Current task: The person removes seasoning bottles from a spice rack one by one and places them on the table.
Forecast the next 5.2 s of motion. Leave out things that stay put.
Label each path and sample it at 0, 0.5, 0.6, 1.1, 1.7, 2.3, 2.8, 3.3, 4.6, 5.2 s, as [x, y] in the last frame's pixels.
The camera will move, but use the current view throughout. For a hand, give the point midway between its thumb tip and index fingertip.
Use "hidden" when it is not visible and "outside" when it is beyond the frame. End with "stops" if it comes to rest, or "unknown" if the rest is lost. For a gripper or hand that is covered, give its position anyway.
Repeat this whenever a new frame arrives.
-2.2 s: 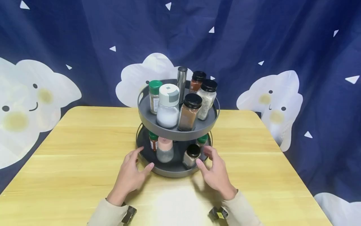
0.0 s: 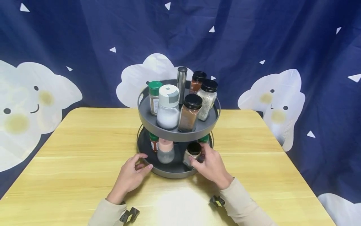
black-lidded square jar of beige seasoning: [192, 154] [195, 152] [196, 152] [197, 150] [201, 148] [212, 144] [222, 139] [228, 134] [227, 136] [226, 138]
right hand: [193, 153] [197, 149] [197, 148] [199, 146] [204, 141] [215, 138] [225, 134] [232, 129] [231, 132] [229, 134]

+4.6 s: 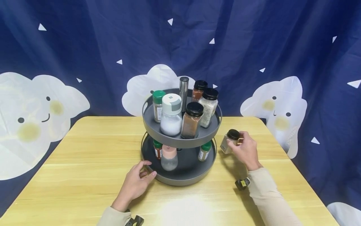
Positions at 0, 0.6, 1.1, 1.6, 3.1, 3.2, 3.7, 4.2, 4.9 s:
right hand: [233, 138] [231, 140] [230, 141] [230, 141] [223, 136] [220, 138] [209, 144] [204, 148] [205, 148]

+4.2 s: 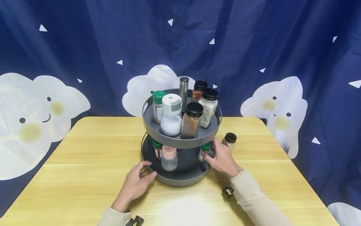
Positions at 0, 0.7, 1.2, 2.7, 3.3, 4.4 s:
small green-capped bottle of pale seasoning: [205, 151] [205, 151] [206, 151] [213, 143] [219, 141] [229, 139]
right hand: [204, 148] [205, 148] [206, 147] [214, 139] [220, 137] [232, 135]

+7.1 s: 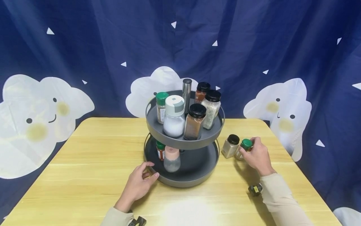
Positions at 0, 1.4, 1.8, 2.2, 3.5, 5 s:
right hand: [246, 145] [245, 146] [244, 146] [245, 144] [247, 139] [218, 158]

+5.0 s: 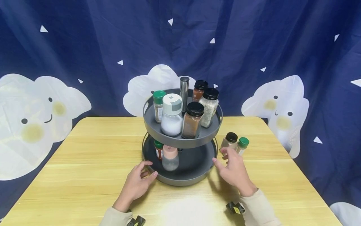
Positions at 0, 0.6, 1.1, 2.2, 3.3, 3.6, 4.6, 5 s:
left hand: [154, 169] [154, 169] [153, 169] [163, 154] [170, 155] [170, 154] [168, 158] [165, 158]
right hand: [216, 156] [207, 168] [203, 174] stops

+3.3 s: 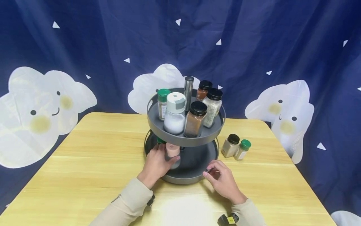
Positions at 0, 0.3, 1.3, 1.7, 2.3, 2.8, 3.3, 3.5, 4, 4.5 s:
pink-capped glass shaker: [173, 156] [173, 155] [171, 156] [168, 157] [165, 155] [160, 152] [154, 149] [151, 146] [142, 143] [136, 139]
left hand: [172, 153] [172, 152] [170, 156] [167, 156] [162, 154] [157, 152] [152, 147] [149, 145] [139, 140] [133, 136]

